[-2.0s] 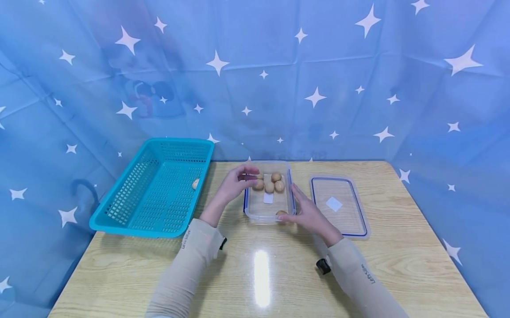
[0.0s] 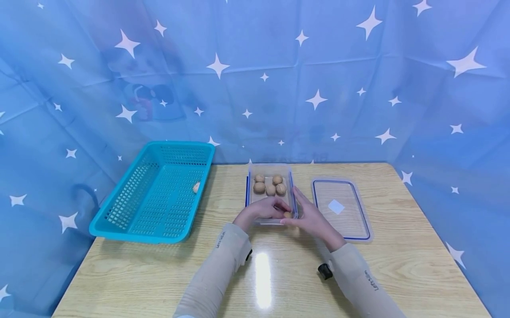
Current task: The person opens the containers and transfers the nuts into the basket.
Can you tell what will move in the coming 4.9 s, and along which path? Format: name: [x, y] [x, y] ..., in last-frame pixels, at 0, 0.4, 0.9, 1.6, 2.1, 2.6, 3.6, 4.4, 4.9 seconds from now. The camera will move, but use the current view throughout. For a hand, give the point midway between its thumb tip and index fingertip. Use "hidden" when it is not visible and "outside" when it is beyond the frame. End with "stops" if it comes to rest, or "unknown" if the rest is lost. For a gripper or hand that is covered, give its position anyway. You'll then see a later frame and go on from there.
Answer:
brown walnut: [287, 216] [288, 212] [287, 201] [282, 189] [272, 165] [249, 148] [193, 146] [185, 168] [189, 177]
left hand: [295, 214] [295, 210] [294, 200] [289, 187] [277, 164] [255, 146] [198, 144] [190, 166] [196, 174]

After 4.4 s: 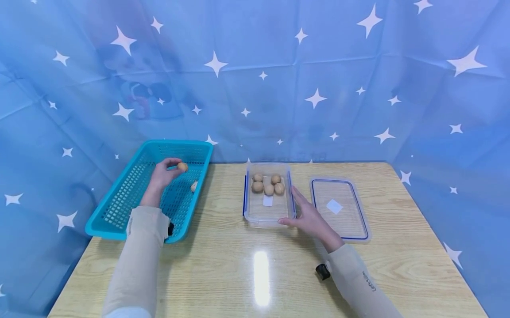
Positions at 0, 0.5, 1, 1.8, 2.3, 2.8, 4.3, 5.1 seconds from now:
brown walnut: [182, 167] [187, 177] [189, 180] [188, 184] stops
left hand: [188, 165] [193, 173] [194, 177] [192, 177] [189, 167] [191, 157] [231, 150] [253, 164]

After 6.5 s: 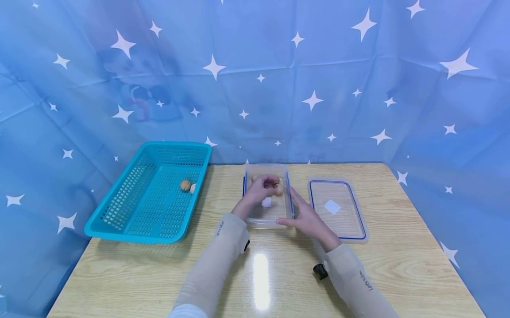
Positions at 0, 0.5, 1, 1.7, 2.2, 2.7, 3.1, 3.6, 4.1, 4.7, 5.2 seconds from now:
brown walnut: [278, 190] [280, 192] [281, 202] [281, 200] [278, 184] [265, 157] [234, 136] [201, 135] [182, 147] [176, 165] [174, 174]
left hand: [285, 185] [286, 192] [291, 199] [290, 198] [287, 181] [272, 155] [242, 135] [207, 132] [186, 144] [181, 162] [178, 172]

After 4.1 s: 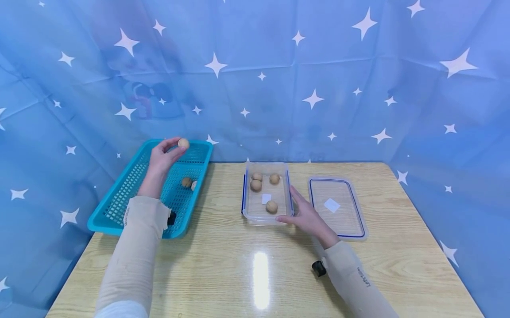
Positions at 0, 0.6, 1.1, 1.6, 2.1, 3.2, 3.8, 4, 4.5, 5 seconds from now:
brown walnut: [183, 144] [178, 163] [175, 171] [177, 181] stops
left hand: [188, 141] [182, 159] [179, 169] [182, 179] [184, 181] [181, 163] [188, 151] [191, 148] [201, 143] [213, 142]

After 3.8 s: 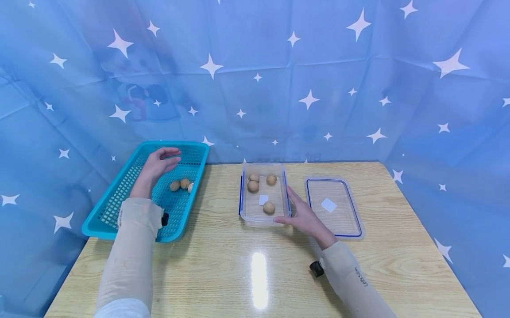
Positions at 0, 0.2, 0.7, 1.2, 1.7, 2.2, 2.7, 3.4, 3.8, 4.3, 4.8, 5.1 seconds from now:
brown walnut: [269, 208] [269, 208] [269, 208] [269, 208] [269, 208] [269, 208] [269, 208] [269, 208] [269, 208] [274, 208] [278, 211] [278, 211]
left hand: [184, 153] [187, 149] [197, 145] [209, 143] [222, 150] [239, 167] [254, 183] [273, 196] [280, 198] [285, 207] stops

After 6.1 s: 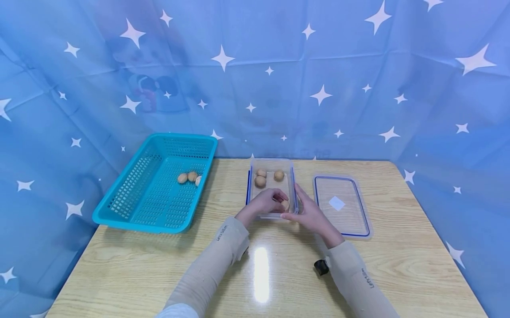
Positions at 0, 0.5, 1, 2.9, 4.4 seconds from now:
brown walnut: [285, 205] [285, 195] [263, 162] [174, 169] [180, 172]
left hand: [292, 205] [292, 193] [268, 161] [178, 168] [181, 134]

